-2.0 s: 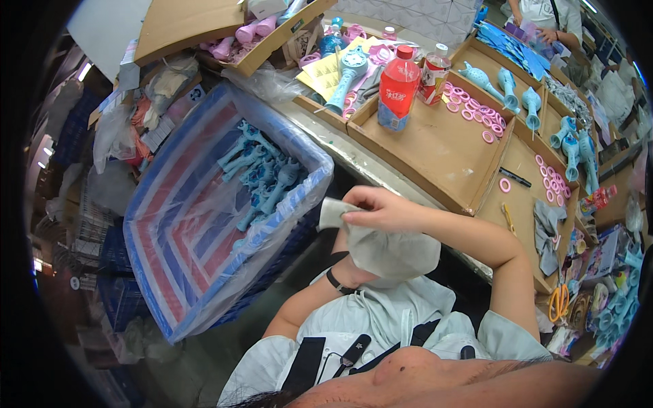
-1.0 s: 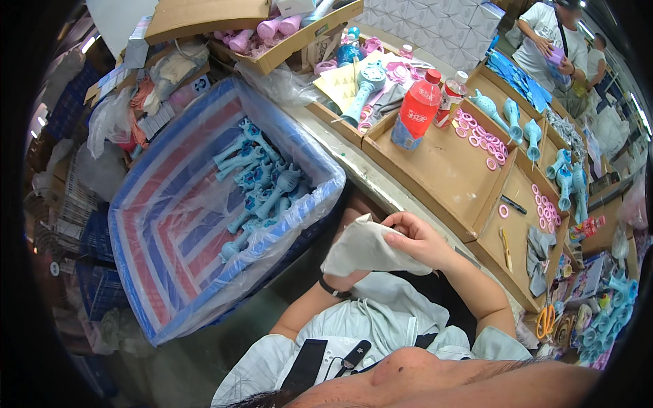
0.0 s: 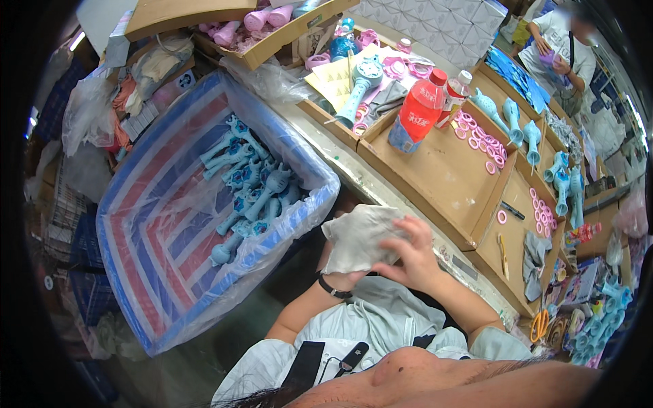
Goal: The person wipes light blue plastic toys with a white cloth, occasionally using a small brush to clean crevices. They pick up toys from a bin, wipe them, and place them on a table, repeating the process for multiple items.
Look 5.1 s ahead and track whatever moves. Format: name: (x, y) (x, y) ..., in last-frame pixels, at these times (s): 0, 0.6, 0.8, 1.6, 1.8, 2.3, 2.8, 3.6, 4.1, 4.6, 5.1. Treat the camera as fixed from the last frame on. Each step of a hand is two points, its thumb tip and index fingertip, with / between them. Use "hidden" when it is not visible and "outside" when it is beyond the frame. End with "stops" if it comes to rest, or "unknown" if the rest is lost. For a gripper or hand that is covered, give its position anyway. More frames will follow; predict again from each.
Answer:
white cloth: (360, 239) (330, 208) (289, 176) (280, 178) (274, 181) (278, 182) (273, 177) (212, 215) (195, 215) (200, 214) (237, 220)
large red-capped bottle with red label: (417, 113) (417, 113) (415, 110) (317, 91) (321, 113) (349, 139) (426, 103) (422, 108) stops
light blue crown-topped toy wand: hidden hidden hidden hidden hidden hidden hidden hidden hidden (244, 155) (297, 187)
left hand: (390, 253)/(389, 218) (338, 188)/(355, 178) (269, 160)/(291, 143) (278, 149)/(296, 148) (265, 153)/(293, 144) (256, 155)/(298, 146) (246, 160)/(279, 150) (186, 202)/(211, 183) (170, 207)/(192, 182) (174, 207)/(195, 184) (257, 189)/(266, 182)
right hand: (379, 263)/(387, 242) (408, 135)/(441, 103) (403, 111)/(436, 90) (325, 114)/(287, 115) (328, 136)/(290, 142) (352, 159)/(336, 123) (409, 104)/(448, 97) (279, 199)/(275, 195) (277, 194)/(271, 190) (252, 180)/(260, 166) (289, 208)/(296, 179)

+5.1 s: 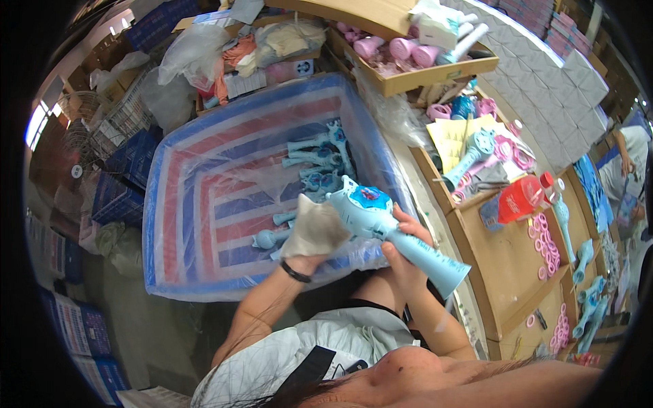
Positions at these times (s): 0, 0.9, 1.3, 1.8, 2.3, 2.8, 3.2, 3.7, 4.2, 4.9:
white cloth: (314, 228) (414, 275) (416, 285) (412, 275) (407, 274) (403, 265) (410, 289) (422, 289) (408, 279) (414, 278)
light blue crown-topped toy wand: (395, 233) (434, 295) (439, 297) (435, 302) (430, 289) (426, 289) (433, 287) (442, 273) (435, 291) (441, 301)
left hand: (349, 212)/(357, 207) (448, 272)/(448, 254) (453, 286)/(447, 258) (452, 285)/(461, 276) (454, 271)/(436, 259) (419, 242)/(447, 244) (421, 248)/(455, 275) (438, 279)/(442, 287) (417, 244)/(445, 249) (436, 255)/(450, 251)
right hand: (378, 247)/(397, 225) (415, 334)/(428, 324) (413, 336)/(415, 325) (408, 344)/(407, 337) (411, 318)/(424, 314) (400, 336)/(400, 328) (411, 327)/(410, 322) (411, 317)/(425, 301) (430, 344)/(414, 334) (420, 341)/(434, 331)

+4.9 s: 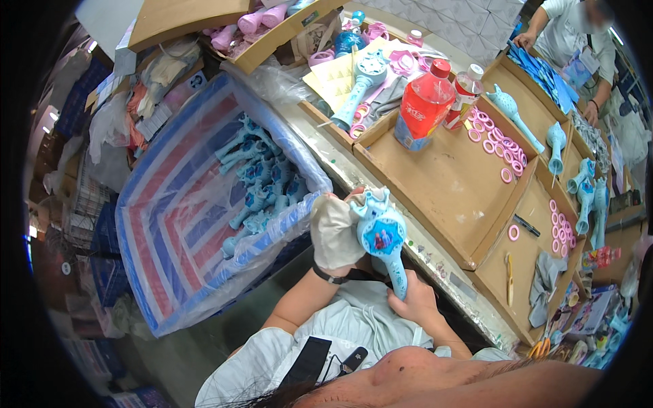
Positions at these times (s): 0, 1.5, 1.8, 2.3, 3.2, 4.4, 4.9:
white cloth: (335, 233) (388, 282) (377, 280) (384, 276) (382, 267) (349, 235) (348, 233)
light blue crown-topped toy wand: (386, 246) (437, 231) (435, 238) (437, 238) (437, 236) (385, 255) (392, 267)
left hand: (343, 201)/(369, 190) (424, 270)/(430, 258) (398, 270)/(418, 288) (417, 272)/(417, 264) (406, 241)/(423, 271) (386, 220)/(392, 208) (352, 194)/(399, 207)
right hand: (389, 293)/(402, 277) (450, 215)/(454, 200) (479, 214)/(453, 196) (464, 228)/(462, 208) (452, 244)/(431, 223) (387, 281)/(400, 266) (385, 291)/(396, 276)

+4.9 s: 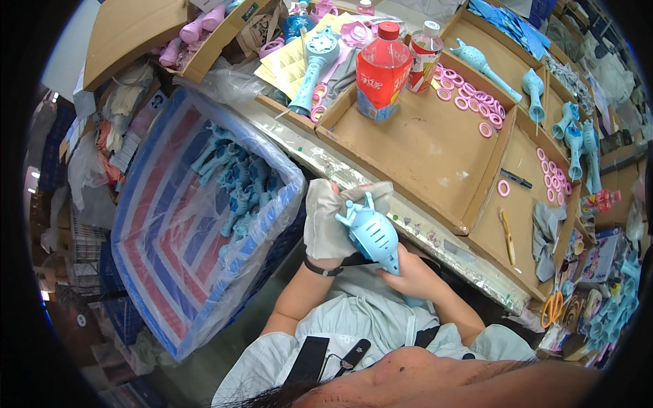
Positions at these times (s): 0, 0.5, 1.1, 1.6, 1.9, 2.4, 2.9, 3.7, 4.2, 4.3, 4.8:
white cloth: (328, 220) (372, 253) (370, 256) (362, 252) (355, 244) (357, 242) (349, 240) (330, 248) (332, 241) stops
light blue crown-topped toy wand: (381, 246) (394, 262) (393, 251) (391, 251) (392, 252) (391, 252) (391, 246) (389, 248) (381, 264) (386, 266) (390, 256)
left hand: (324, 180)/(375, 183) (363, 206)/(380, 216) (374, 209)/(381, 214) (373, 211)/(379, 220) (380, 213)/(382, 223) (381, 210)/(386, 215) (358, 199)/(377, 208) (364, 219)/(369, 217) (369, 218)/(380, 232) (371, 217)/(391, 231) (353, 201)/(379, 209)
right hand: (379, 271)/(388, 254) (396, 282)/(405, 267) (403, 274)/(408, 263) (403, 271)/(408, 259) (404, 272)/(409, 257) (400, 274)/(406, 258) (401, 268)/(408, 254) (393, 262)/(399, 241) (392, 283)/(388, 262) (392, 296)/(384, 277) (404, 282)/(384, 278)

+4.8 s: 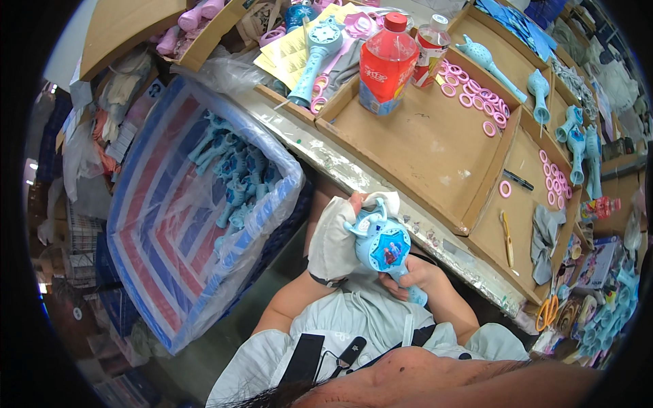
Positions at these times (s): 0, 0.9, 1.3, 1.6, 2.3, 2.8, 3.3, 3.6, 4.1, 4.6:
white cloth: (334, 239) (327, 254) (333, 267) (333, 272) (335, 269) (339, 271) stops
light blue crown-topped toy wand: (388, 254) (367, 230) (376, 250) (377, 254) (377, 247) (381, 249) (378, 250) (378, 248) (377, 245) (379, 250)
small yellow brush: (507, 239) (508, 230) (478, 235) (405, 260) (416, 251) (422, 237) (427, 254) (429, 250) (415, 251) (425, 258)
left hand: (352, 197)/(379, 206) (360, 262)/(357, 197) (375, 281)/(375, 221) (375, 284)/(378, 229) (378, 275)/(379, 222) (384, 276)/(384, 226) (386, 274)/(387, 226) (385, 272)/(386, 225) (382, 269)/(383, 223) (385, 274)/(389, 228)
right hand: (401, 281)/(381, 276) (499, 238)/(508, 231) (477, 248)/(480, 233) (423, 271)/(416, 257) (430, 260)/(426, 250) (434, 255)/(433, 244) (434, 261)/(431, 250) (435, 255)/(435, 245) (426, 262)/(426, 252) (434, 264)/(433, 254)

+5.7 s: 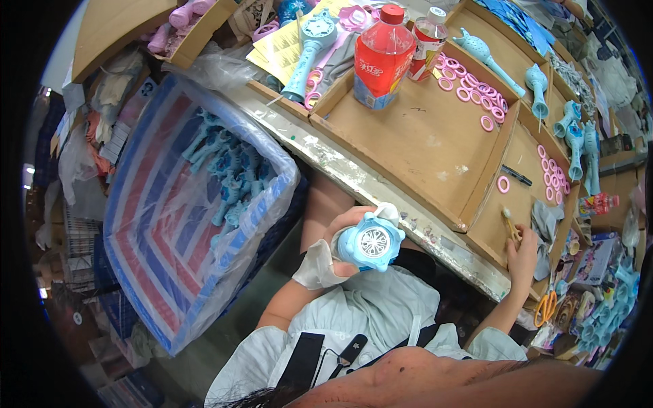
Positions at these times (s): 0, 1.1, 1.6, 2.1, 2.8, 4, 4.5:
white cloth: (319, 265) (316, 236) (322, 232) (309, 228) (314, 234) stops
light blue crown-topped toy wand: (365, 245) (373, 244) (356, 214) (343, 203) stops
left hand: (354, 278)/(364, 212) (329, 181)/(356, 197) (294, 178)/(348, 154) (280, 172)/(324, 151) (274, 187)/(321, 151) (274, 184)/(329, 157) (279, 182)/(330, 157)
right hand: (515, 241)/(520, 228) (402, 278)/(409, 263) (378, 265)/(360, 263) (377, 277)/(367, 241) (367, 283)/(371, 241) (392, 261)/(375, 235) (403, 249)/(367, 245)

